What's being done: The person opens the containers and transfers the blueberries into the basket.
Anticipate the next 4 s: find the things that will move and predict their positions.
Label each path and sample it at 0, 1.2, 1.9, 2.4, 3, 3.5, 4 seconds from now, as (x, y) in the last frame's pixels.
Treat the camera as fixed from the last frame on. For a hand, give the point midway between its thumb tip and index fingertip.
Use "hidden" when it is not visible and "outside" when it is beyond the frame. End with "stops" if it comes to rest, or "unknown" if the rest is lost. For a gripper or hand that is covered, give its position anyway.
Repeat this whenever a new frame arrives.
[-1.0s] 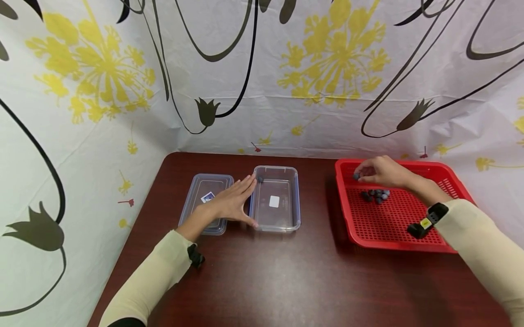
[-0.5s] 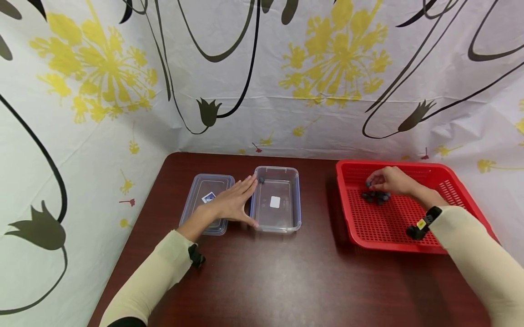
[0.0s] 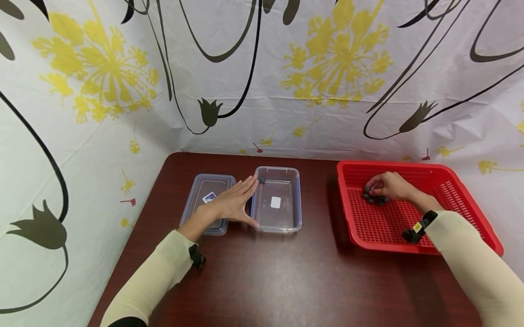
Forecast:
right hand: (373, 191) (324, 173) (283, 175) (274, 180) (271, 183) (269, 185) (268, 187)

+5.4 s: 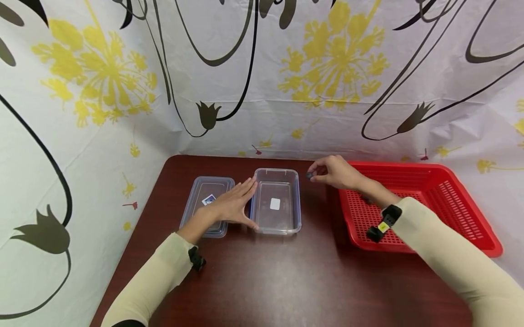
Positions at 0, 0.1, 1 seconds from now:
dark blueberry: (309, 175) (316, 176) (367, 181)
right hand: (315, 177) (322, 178) (372, 183)

